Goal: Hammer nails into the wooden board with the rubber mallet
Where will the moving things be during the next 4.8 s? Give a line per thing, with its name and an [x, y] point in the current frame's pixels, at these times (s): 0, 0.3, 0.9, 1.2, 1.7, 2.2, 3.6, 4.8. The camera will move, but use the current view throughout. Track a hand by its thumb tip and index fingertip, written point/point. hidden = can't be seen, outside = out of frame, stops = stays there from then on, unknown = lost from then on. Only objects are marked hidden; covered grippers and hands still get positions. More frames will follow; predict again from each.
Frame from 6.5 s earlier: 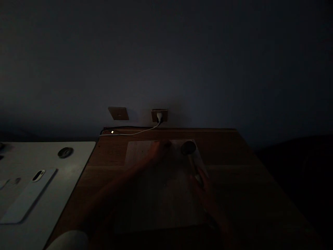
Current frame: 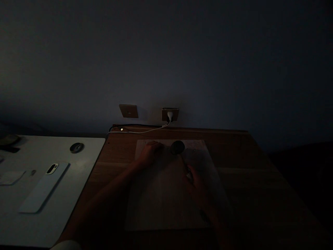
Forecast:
rubber mallet with black head: [187, 171] [186, 171] [180, 167] [178, 167] [177, 167] [177, 167] [180, 168] [174, 168]
left hand: [160, 150]/[164, 148] [160, 151]/[164, 151] [160, 149]/[163, 147] [159, 151]/[163, 142] [149, 164]/[152, 163] [148, 162]/[150, 162] [156, 151]/[159, 150] [150, 160]/[152, 160]
right hand: [183, 174]/[184, 165] [182, 175]/[181, 163] [177, 172]/[176, 161] [174, 171]/[172, 160] [173, 170]/[173, 161] [172, 170]/[171, 161] [176, 173]/[175, 161] [170, 171]/[170, 161]

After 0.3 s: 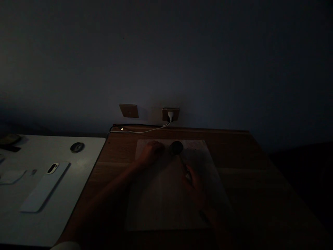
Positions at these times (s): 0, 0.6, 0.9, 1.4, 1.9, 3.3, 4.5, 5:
rubber mallet with black head: [186, 171] [181, 167] [178, 167] [177, 167] [177, 167] [180, 168] [175, 168] [176, 167]
left hand: [160, 151]/[164, 151] [160, 149]/[163, 147] [159, 151]/[163, 142] [150, 164]/[152, 163] [148, 162]/[150, 162] [156, 150]/[160, 150] [150, 160]/[153, 160] [148, 153]/[151, 154]
right hand: [182, 175]/[182, 163] [177, 172]/[176, 161] [175, 171]/[172, 160] [173, 170]/[173, 161] [173, 170]/[172, 161] [176, 173]/[175, 161] [171, 171]/[170, 161] [173, 171]/[172, 160]

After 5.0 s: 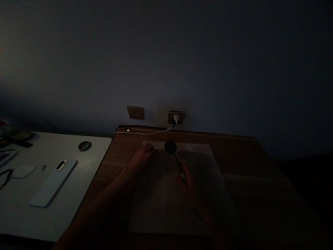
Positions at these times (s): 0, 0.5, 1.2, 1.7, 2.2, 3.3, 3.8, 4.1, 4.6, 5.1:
rubber mallet with black head: [181, 171] [179, 171] [175, 171] [168, 170] [188, 193] [183, 192] stops
square wooden board: [178, 186] [178, 186] [178, 186] [178, 186] [178, 186] [241, 190] [267, 193] [242, 192] [179, 186] [175, 185]
bunch of small nails: hidden hidden hidden hidden [179, 153] [179, 153] [179, 153] [179, 153] [179, 153] [173, 149]
left hand: [153, 155]/[156, 155] [154, 152]/[158, 154] [154, 152]/[157, 150] [152, 152]/[154, 143] [149, 146]/[153, 145] [195, 185]/[202, 177] [223, 203]/[226, 190] [195, 195]/[200, 184] [146, 167]/[150, 161] [155, 149]/[160, 147]
right hand: [178, 174]/[176, 163] [176, 175]/[175, 164] [172, 174]/[170, 164] [166, 173]/[164, 163] [192, 186]/[184, 184] [269, 217]/[255, 205] unknown

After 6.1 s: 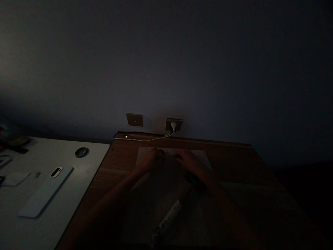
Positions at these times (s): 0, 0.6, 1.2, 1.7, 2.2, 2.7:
square wooden board: [172, 194] [172, 194] [172, 194] [172, 194] [175, 193] [133, 191]
bunch of small nails: [170, 158] [168, 157] [164, 161] [163, 168] [162, 175] [162, 175]
right hand: [178, 158]/[173, 158] [171, 157]/[166, 159] [164, 158]/[156, 158] [199, 172]/[194, 170] [224, 203]/[222, 195] [175, 206]/[175, 192]

